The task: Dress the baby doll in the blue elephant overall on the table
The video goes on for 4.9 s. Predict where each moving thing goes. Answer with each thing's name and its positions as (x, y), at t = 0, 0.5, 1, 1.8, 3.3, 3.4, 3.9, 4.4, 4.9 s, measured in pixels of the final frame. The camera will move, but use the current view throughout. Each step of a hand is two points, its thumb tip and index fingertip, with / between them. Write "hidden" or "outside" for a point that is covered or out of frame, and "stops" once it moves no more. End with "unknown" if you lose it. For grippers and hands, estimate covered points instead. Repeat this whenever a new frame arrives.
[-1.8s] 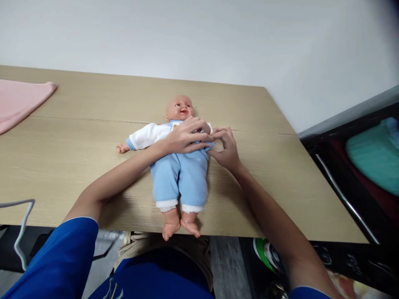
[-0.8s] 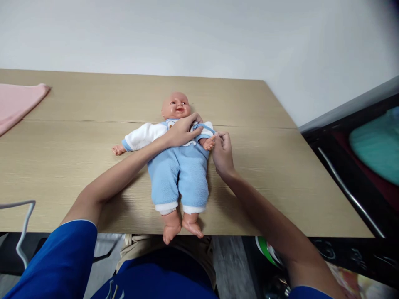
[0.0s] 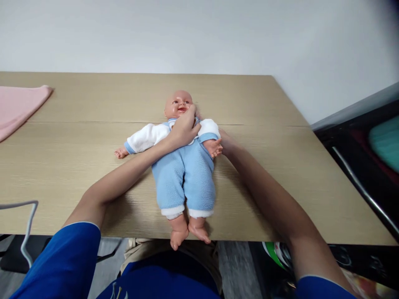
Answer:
left hand: (195, 125)/(200, 120) (194, 126)/(199, 123) (200, 125)/(201, 125) (209, 123)/(201, 121) (155, 139)/(151, 143) (158, 139)/(153, 142) (159, 170)/(153, 157) (171, 237)/(161, 200) (149, 225)/(147, 198)

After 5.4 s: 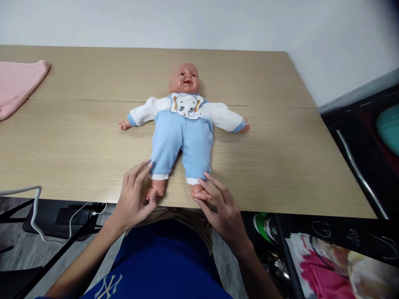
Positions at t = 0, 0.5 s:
left hand: (154, 191)/(153, 164) (199, 137)/(202, 119)
right hand: (200, 196)/(201, 179) (232, 139)/(245, 118)

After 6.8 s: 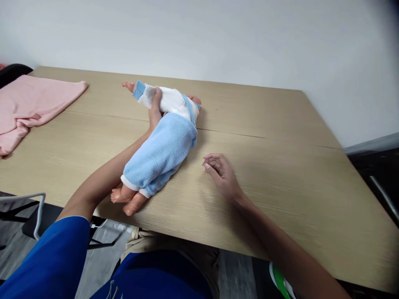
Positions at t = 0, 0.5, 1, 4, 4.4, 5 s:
baby doll: hidden (182, 142) (187, 147) outside (151, 276) (158, 294)
blue elephant overall: hidden (178, 157) (183, 166) outside (195, 269) (194, 290)
right hand: (204, 164)/(204, 160) (214, 160)/(212, 155) (208, 161)/(206, 161) outside outside outside

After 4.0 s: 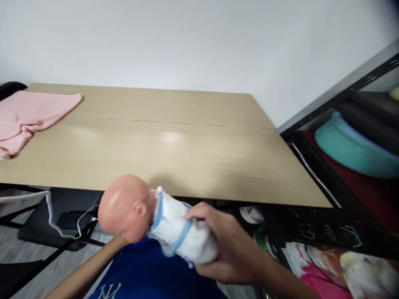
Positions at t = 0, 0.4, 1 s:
baby doll: (167, 223) (152, 235) (158, 239)
blue elephant overall: (182, 236) (186, 224) (184, 231)
right hand: (194, 261)/(184, 221) (152, 273)/(159, 245) (158, 283)/(161, 283)

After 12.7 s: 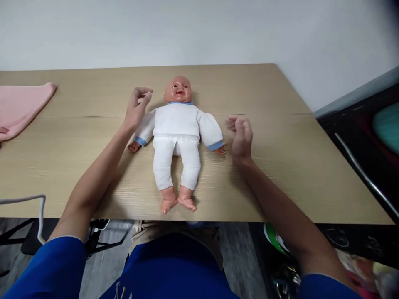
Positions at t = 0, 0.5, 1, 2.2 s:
blue elephant overall: hidden hidden (204, 215) (206, 285)
left hand: (153, 94)/(158, 92) (213, 295)/(217, 285) (193, 221)/(191, 207) (183, 282)/(171, 264)
right hand: (243, 115)/(232, 120) (213, 245)/(217, 240) (215, 201)/(216, 197) (225, 272)/(257, 269)

